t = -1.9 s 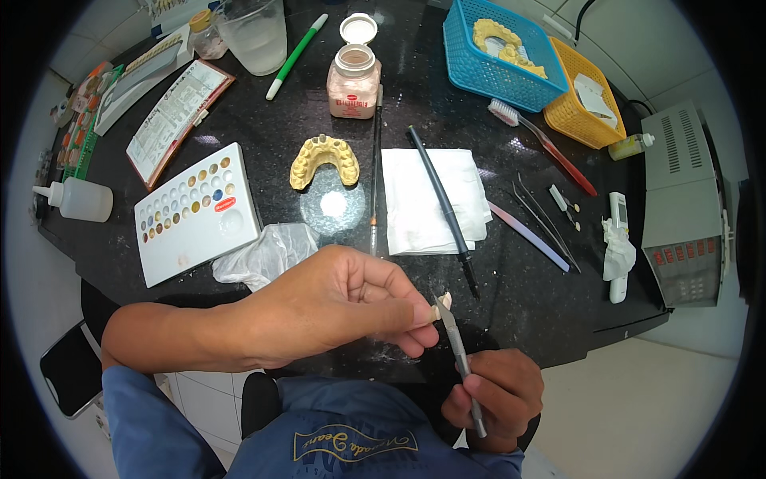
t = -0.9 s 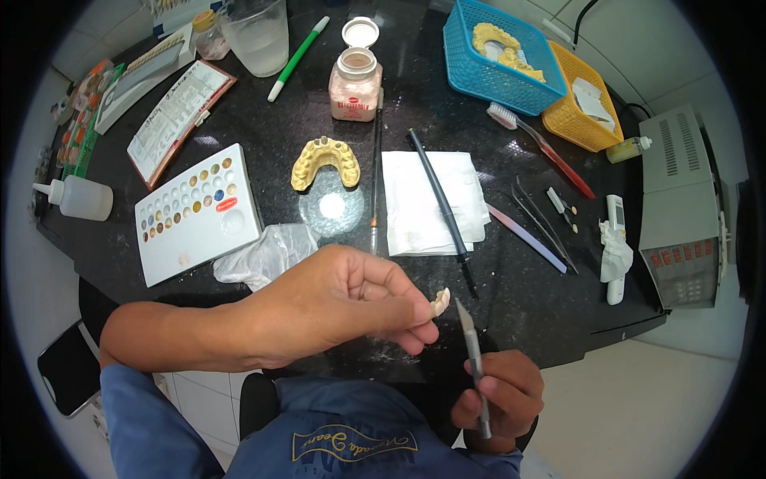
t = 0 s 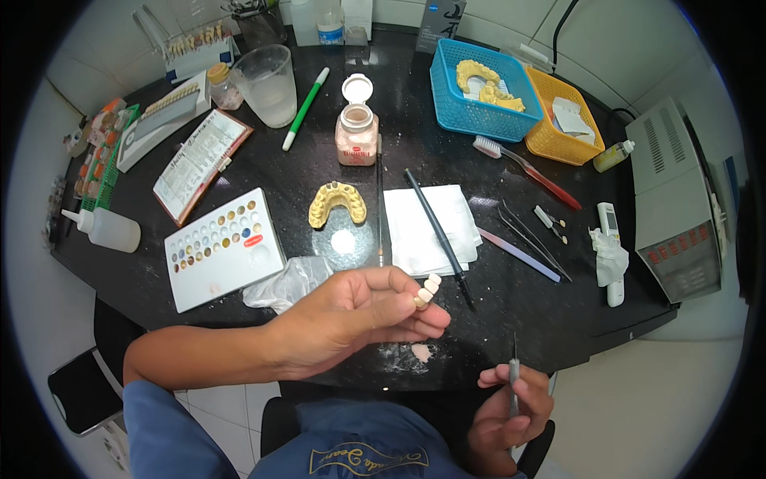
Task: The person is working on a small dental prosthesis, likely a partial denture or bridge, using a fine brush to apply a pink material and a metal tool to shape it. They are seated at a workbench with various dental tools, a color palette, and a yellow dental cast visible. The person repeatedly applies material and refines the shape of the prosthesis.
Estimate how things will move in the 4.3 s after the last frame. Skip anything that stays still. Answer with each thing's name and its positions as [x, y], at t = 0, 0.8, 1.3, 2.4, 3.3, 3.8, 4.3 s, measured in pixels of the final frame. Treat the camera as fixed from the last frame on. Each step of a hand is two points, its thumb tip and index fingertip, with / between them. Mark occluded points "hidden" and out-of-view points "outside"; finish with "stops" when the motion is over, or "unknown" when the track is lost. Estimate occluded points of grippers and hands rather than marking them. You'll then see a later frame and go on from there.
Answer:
small white dental bridge: [427, 290] [417, 307] stops
metal carving knife: [513, 386] [449, 393] stops
left hand: [415, 296]/[422, 306] [409, 321]/[414, 317] stops
right hand: [508, 409]/[512, 386] [420, 379]/[454, 366] stops

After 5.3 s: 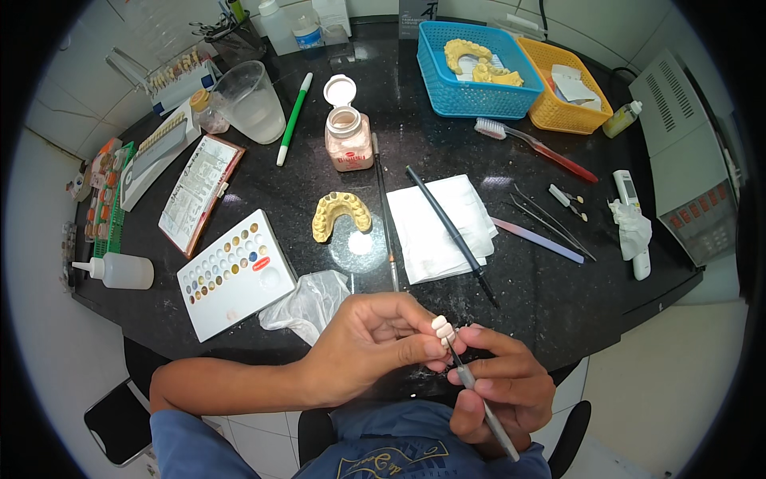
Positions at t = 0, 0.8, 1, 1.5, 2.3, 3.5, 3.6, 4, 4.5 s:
small white dental bridge: [444, 331] [447, 333] [449, 334] [447, 333] [443, 329] [358, 128] [351, 132] [377, 169] [412, 201]
metal carving knife: [479, 398] [482, 397] [483, 398] [482, 398] [483, 394] [513, 248] [483, 226] [493, 232] [503, 239]
fine brush with black handle and silver ferrule: [384, 210] [384, 210] [384, 210] [384, 210] [384, 210] [384, 210] [384, 210] [395, 247] [497, 181]
left hand: [434, 347]/[430, 339] [434, 349]/[435, 339] [436, 350]/[434, 340] [437, 349]/[434, 340] [434, 345]/[431, 338] [352, 151]/[365, 157] [346, 146]/[358, 146] [366, 190]/[374, 186] [403, 223]/[415, 223]
right hand: [451, 394]/[480, 376] [453, 395]/[484, 378] [453, 392]/[484, 376] [451, 393]/[480, 375] [457, 392]/[489, 377] [519, 234]/[535, 235] [482, 223]/[502, 227] [394, 261]/[421, 246] [488, 195]/[498, 204]

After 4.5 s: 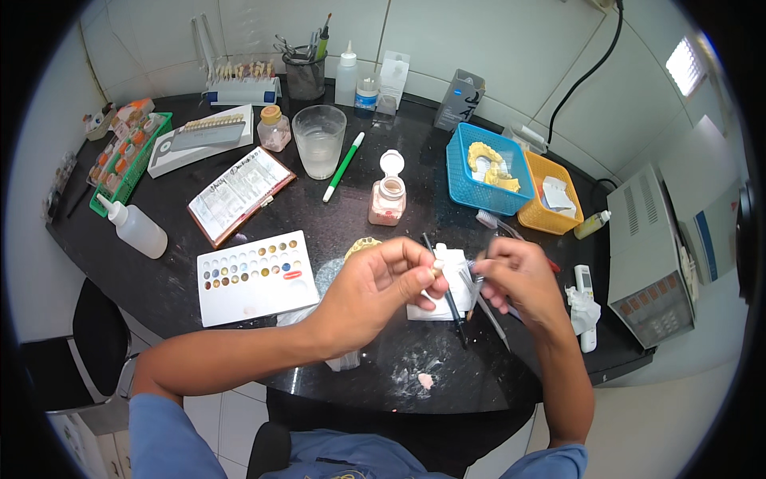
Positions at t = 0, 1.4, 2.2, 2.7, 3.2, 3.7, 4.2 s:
small white dental bridge: [439, 257] [441, 297] [441, 298] [441, 298] [439, 298] [439, 297] [430, 294]
fine brush with black handle and silver ferrule: [488, 259] [503, 325] [509, 325] [507, 326] [504, 327] [505, 330] [510, 343]
left hand: [432, 270]/[435, 273] [431, 303]/[436, 312] [431, 302]/[438, 314] [431, 304]/[437, 313] [431, 305]/[437, 314] [430, 303]/[435, 311] [428, 290]/[434, 301]
right hand: [480, 267]/[485, 275] [486, 335]/[494, 323] [492, 336]/[501, 323] [491, 335]/[498, 323] [487, 336]/[494, 324] [488, 338]/[494, 328] [496, 345]/[498, 340]

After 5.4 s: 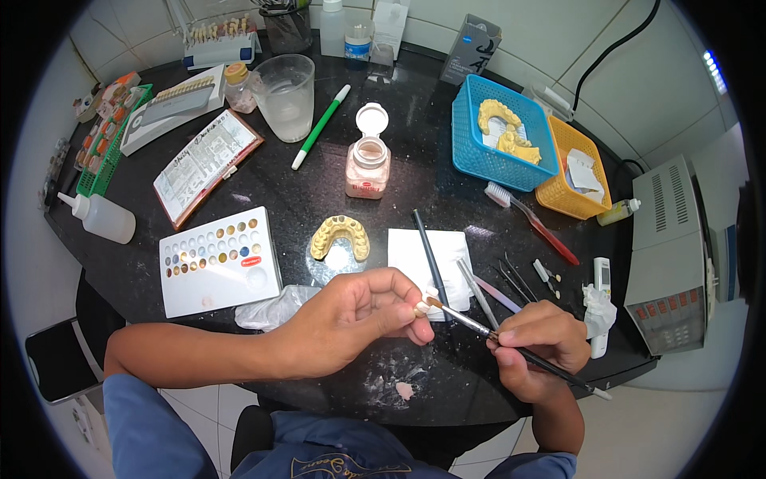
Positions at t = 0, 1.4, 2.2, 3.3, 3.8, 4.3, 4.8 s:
small white dental bridge: [426, 302] [417, 292] [431, 282] [440, 289] [407, 298] [388, 336] [380, 345]
fine brush with black handle and silver ferrule: [517, 348] [466, 241] stops
left hand: [415, 305]/[424, 314] [409, 293]/[415, 295] [419, 288]/[420, 286] [420, 291]/[420, 288] [386, 288]/[389, 282] [365, 324]/[367, 320] [346, 342]/[360, 336]
right hand: [490, 346]/[505, 336] [490, 286]/[505, 250] [488, 259]/[480, 249] [456, 297]/[470, 248] [544, 268]/[555, 230] [574, 343]/[577, 322] [533, 385]/[533, 379]

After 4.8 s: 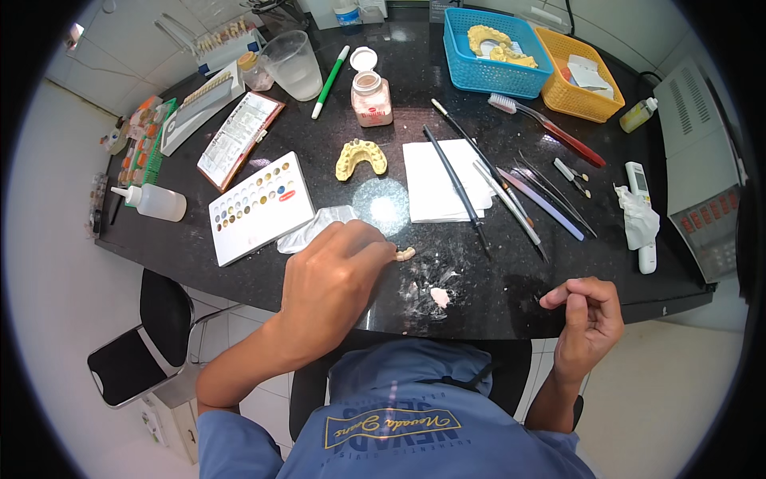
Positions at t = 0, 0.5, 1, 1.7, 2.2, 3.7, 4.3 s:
left hand: [375, 259]/[386, 250] [192, 283]/[195, 288] [175, 291]/[162, 292] [336, 387]/[311, 351] [327, 402]/[318, 383] [187, 349]/[176, 327] [123, 213]/[109, 203]
right hand: [572, 290]/[570, 281] [602, 290]/[603, 279] [609, 276]/[621, 254] [575, 392]/[580, 389] [559, 409]/[557, 419] [383, 416]/[400, 414] [344, 377]/[365, 364]

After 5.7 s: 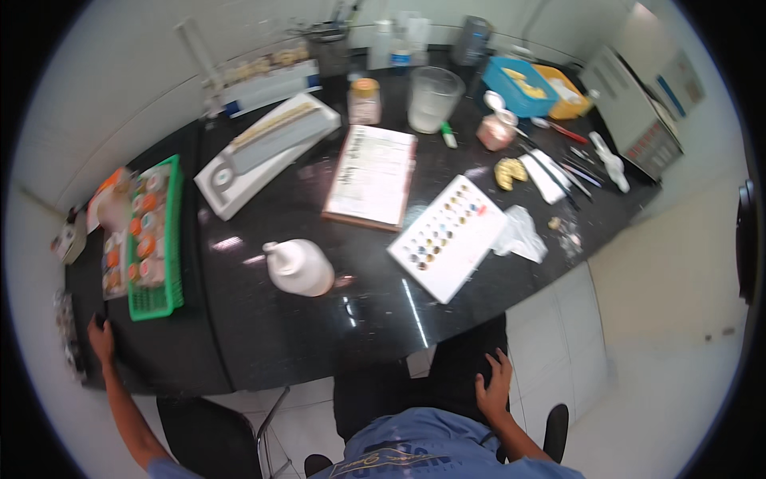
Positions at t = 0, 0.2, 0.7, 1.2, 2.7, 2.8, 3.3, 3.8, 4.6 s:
black smartphone: [99, 319] [102, 303] stops
left hand: [106, 314]/[95, 307] [108, 309]/[92, 298] [110, 312]/[87, 296] [111, 313]/[84, 299] [110, 317]/[80, 298] [111, 317]/[84, 298] stops

